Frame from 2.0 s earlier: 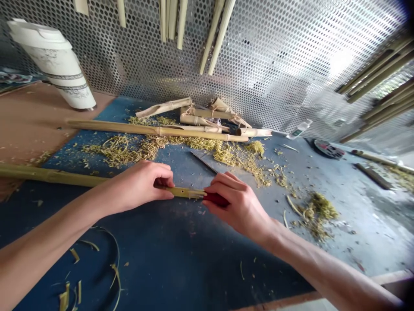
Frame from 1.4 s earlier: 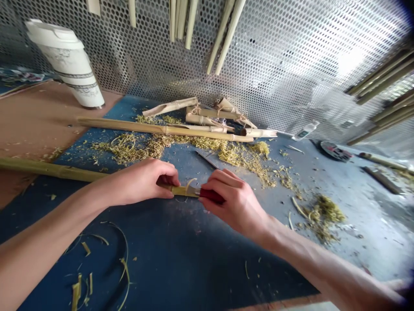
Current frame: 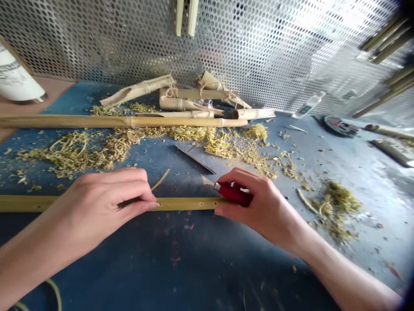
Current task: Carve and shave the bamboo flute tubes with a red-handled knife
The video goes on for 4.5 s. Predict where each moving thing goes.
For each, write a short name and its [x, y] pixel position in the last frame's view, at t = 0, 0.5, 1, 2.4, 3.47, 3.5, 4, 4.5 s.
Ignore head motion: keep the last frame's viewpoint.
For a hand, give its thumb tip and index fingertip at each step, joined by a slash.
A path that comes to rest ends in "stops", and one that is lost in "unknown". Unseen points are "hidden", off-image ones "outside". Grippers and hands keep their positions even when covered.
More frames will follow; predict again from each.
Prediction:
green bamboo flute tube with holes: [40, 204] [62, 206] [63, 202] [59, 202] [46, 208] [45, 209] [43, 212] [47, 210]
red-handled carving knife: [230, 192] [229, 193] [230, 192] [228, 192] [248, 212] [246, 214] [230, 221] [219, 216]
left hand: [160, 195]/[148, 210] outside/[28, 105] [194, 245]/[199, 191] outside/[207, 260] [173, 209]/[174, 206] [173, 209]/[174, 206] [178, 209]/[174, 207] [173, 206]/[173, 208]
right hand: [213, 205]/[218, 193] [217, 204]/[219, 197] [213, 202]/[218, 194] [214, 203]/[219, 197] [237, 213]/[236, 223] [236, 216]/[236, 227] [223, 223]/[231, 235] [222, 225]/[225, 239]

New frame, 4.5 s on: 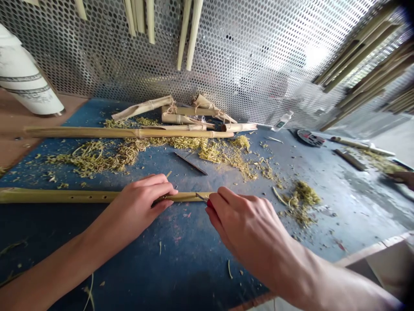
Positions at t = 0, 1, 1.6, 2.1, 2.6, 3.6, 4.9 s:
green bamboo flute tube with holes: [87, 197] [86, 198] [87, 197] [85, 198] [86, 197] [87, 196] [99, 190]
red-handled carving knife: [210, 203] [227, 211] [211, 199] [202, 186] [216, 179] [250, 164] [219, 207]
right hand: [212, 207]/[214, 220] [221, 211]/[216, 215] [217, 197]/[216, 205] [215, 179]/[221, 193] [225, 187]/[216, 191] [250, 166]/[248, 178] [217, 207]/[212, 211]

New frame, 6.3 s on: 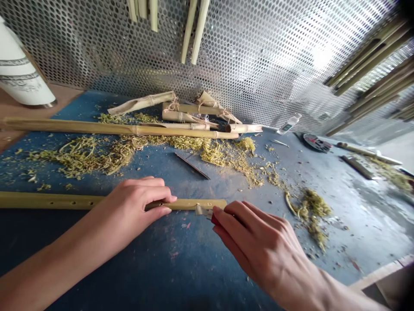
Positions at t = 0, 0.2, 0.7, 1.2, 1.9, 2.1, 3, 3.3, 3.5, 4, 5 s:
red-handled carving knife: [215, 218] [236, 189] [228, 211] [217, 213] [226, 230] [228, 228] [240, 192] [221, 212] [236, 197] [219, 208] [221, 210]
right hand: [217, 225]/[210, 225] [234, 184]/[229, 198] [230, 213]/[216, 209] [221, 213]/[215, 225] [226, 231]/[215, 230] [227, 228]/[215, 228] [234, 189]/[226, 188] [220, 213]/[211, 212] [231, 199]/[225, 201] [226, 212]/[220, 214] [236, 220]/[227, 229]

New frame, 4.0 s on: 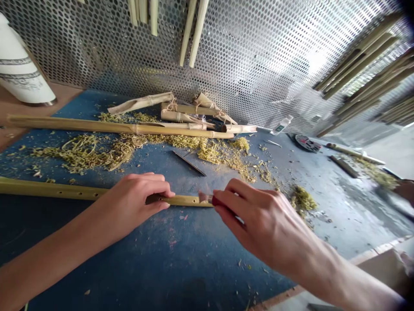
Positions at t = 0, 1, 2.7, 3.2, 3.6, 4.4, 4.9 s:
red-handled carving knife: [214, 200] [217, 202] [241, 204] [234, 207] [250, 204] [223, 188] [202, 206]
right hand: [220, 203]/[216, 206] [230, 211]/[221, 219] [241, 202]/[243, 213] [233, 207]/[229, 213] [246, 208]/[240, 210] [216, 196]/[222, 199] [203, 200]/[199, 204]

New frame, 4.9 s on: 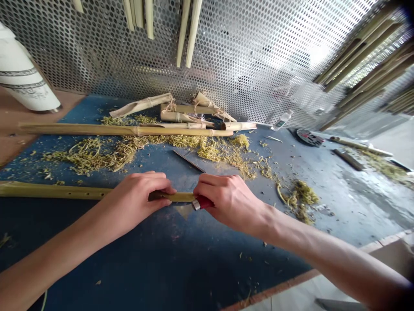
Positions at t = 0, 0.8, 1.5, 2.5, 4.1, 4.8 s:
green bamboo flute tube with holes: [84, 193] [88, 193] [89, 192] [74, 189] [131, 176] [108, 177]
red-handled carving knife: [202, 202] [218, 182] [205, 200] [207, 192] [237, 162] [237, 162]
left hand: [170, 196]/[169, 200] [171, 196]/[171, 197] [170, 192]/[172, 194] [162, 192]/[157, 201] [42, 198]/[62, 181] [160, 191]/[171, 175]
right hand: [203, 196]/[200, 200] [208, 186]/[215, 193] [202, 193]/[202, 204] [201, 195]/[194, 190] [233, 170]/[239, 169] [239, 171]/[242, 168]

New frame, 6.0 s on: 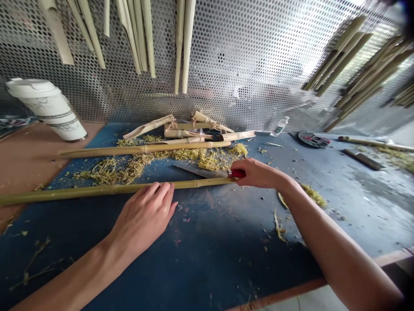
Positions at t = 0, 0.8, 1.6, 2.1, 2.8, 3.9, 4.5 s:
green bamboo flute tube with holes: [126, 189] [123, 186] [116, 192] [114, 194] [108, 187] [119, 200] [112, 205]
red-handled carving knife: [237, 174] [235, 175] [236, 175] [234, 179] [222, 183] [224, 191] [220, 197]
left hand: [174, 200]/[174, 186] [166, 199]/[172, 186] [157, 196]/[166, 191] [160, 196]/[165, 192] [157, 188]/[163, 185] [162, 197]/[186, 191] [181, 202]/[189, 203]
right hand: [240, 181]/[241, 178] [234, 183]/[240, 179] [230, 184]/[239, 181] [230, 189]/[234, 190] [217, 192]/[223, 190] [220, 204]/[209, 195] [223, 209]/[217, 204]

